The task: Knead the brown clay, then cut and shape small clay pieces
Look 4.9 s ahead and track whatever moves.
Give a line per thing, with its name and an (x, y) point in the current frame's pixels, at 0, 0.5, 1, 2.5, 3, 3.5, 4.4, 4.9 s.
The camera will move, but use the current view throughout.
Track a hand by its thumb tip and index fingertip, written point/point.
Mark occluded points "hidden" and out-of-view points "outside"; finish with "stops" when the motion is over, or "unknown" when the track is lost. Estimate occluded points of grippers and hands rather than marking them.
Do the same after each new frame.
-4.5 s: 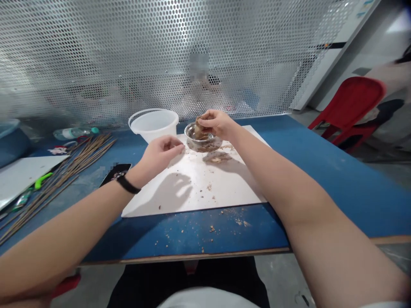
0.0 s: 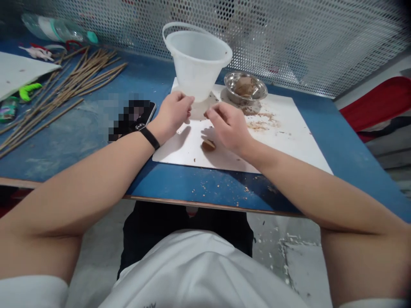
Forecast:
small brown clay piece: (208, 145) (213, 141) (218, 136) (201, 143) (198, 138) (197, 138) (198, 141) (197, 143)
left hand: (191, 97)/(189, 104) (206, 132)/(204, 133) (205, 135)/(206, 131) (207, 135)/(204, 136) (199, 148)/(199, 141) (197, 148)/(200, 138) (196, 148)/(197, 143) (195, 148)/(201, 136)
right hand: (209, 113)/(201, 120) (207, 179)/(200, 146) (220, 139)/(212, 129) (210, 158)/(202, 141) (201, 169)/(196, 144) (203, 173)/(193, 146) (205, 167)/(195, 140) (198, 170)/(192, 137)

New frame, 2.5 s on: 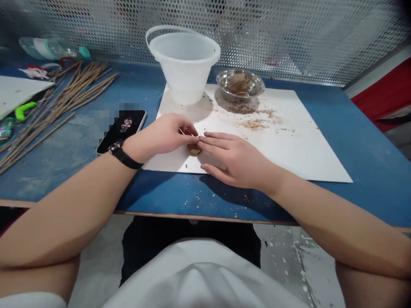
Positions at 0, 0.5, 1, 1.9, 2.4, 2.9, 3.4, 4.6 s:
left hand: (199, 140)/(196, 142) (192, 154)/(192, 147) (189, 155)/(194, 143) (188, 154)/(191, 148) (186, 156)/(194, 141) (178, 147)/(189, 141) (186, 142)/(188, 138) (194, 139)/(186, 137)
right hand: (202, 166)/(193, 147) (194, 178)/(189, 150) (196, 182)/(185, 153) (197, 175)/(187, 146) (190, 180)/(183, 144) (187, 167)/(180, 134) (192, 163)/(185, 139) (195, 163)/(192, 140)

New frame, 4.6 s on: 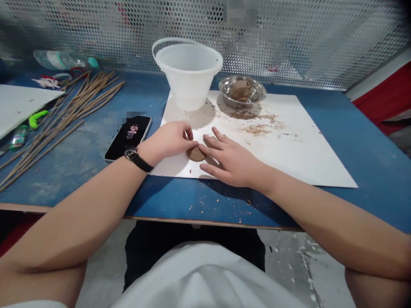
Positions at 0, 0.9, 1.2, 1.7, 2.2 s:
small brown clay piece: (196, 153) (195, 154) (195, 153) (207, 145) (208, 136)
left hand: (198, 144)/(190, 143) (192, 151)/(190, 152) (197, 147)/(194, 151) (209, 152)/(209, 147) (213, 146)/(213, 145)
right hand: (200, 169)/(196, 146) (199, 158)/(195, 144) (200, 151)/(198, 152) (206, 140)/(208, 136) (208, 142)/(211, 138)

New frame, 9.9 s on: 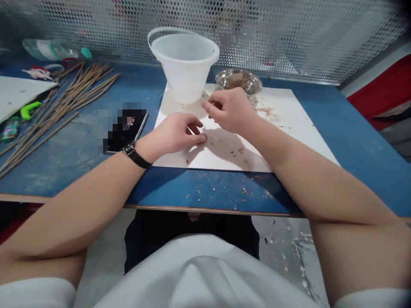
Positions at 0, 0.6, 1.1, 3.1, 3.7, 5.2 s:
left hand: (206, 141)/(203, 134) (176, 136)/(170, 137) (175, 137)/(170, 132) (177, 138)/(169, 131) stops
right hand: (200, 104)/(210, 114) (169, 125)/(175, 120) (164, 154)/(163, 122) unknown

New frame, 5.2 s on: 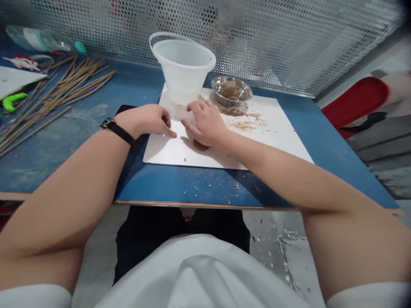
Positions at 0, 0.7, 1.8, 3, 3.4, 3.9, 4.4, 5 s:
left hand: (176, 138)/(167, 130) (173, 137)/(166, 130) (193, 141)/(187, 140) (200, 174)/(203, 151) (196, 156)/(200, 143) (201, 152)/(196, 142) (198, 154)/(194, 145) (202, 153)/(195, 143)
right hand: (182, 119)/(185, 113) (174, 123)/(174, 115) (204, 172)/(194, 145) (210, 170)/(199, 152) (207, 150)/(203, 137) (200, 143)/(201, 142) (195, 144)/(202, 146) (199, 142)/(199, 143)

